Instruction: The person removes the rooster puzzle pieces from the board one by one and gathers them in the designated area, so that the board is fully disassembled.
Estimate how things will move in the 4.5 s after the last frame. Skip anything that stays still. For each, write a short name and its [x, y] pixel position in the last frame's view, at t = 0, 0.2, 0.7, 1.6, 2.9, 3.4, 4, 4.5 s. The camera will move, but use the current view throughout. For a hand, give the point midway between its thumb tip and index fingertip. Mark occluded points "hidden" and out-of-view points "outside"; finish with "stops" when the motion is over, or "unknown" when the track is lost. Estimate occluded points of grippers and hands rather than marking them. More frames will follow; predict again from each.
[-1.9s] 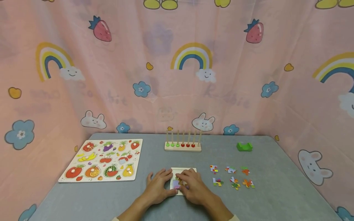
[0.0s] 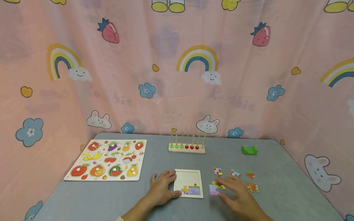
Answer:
purple corner puzzle piece with yellow patch: [214, 190] [218, 190] [225, 194] [224, 199] stops
right hand: [220, 186] [223, 187] [232, 191] [230, 195] [223, 180] [202, 173] [192, 177] [192, 186]

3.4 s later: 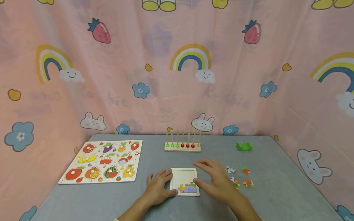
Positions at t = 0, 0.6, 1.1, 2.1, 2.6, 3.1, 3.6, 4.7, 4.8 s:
purple and yellow edge puzzle piece: [182, 188] [182, 188] [182, 188] [182, 188] [183, 189] [183, 188] [183, 188] [200, 183] [204, 182]
right hand: [197, 171] [187, 175] [188, 184] [190, 186] [189, 189] [188, 189] [188, 188] [205, 182] [207, 182]

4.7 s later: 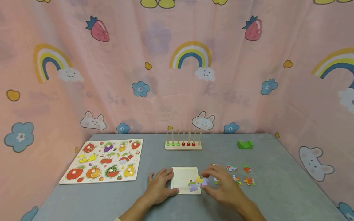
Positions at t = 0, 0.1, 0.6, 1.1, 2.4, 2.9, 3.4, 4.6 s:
purple and yellow edge puzzle piece: [201, 182] [205, 181] [215, 181] [226, 184] [241, 196] stops
right hand: [206, 181] [208, 181] [219, 182] [229, 184] [242, 194] [242, 195] [243, 186] [196, 171]

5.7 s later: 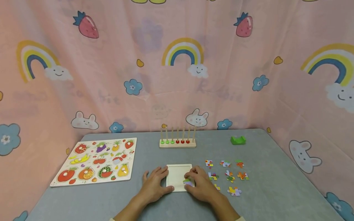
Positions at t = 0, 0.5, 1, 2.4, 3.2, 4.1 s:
purple corner puzzle piece with green stripe: [188, 183] [188, 182] [189, 180] [216, 179] [236, 180] hidden
right hand: [189, 180] [190, 181] [191, 178] [216, 176] [236, 178] unknown

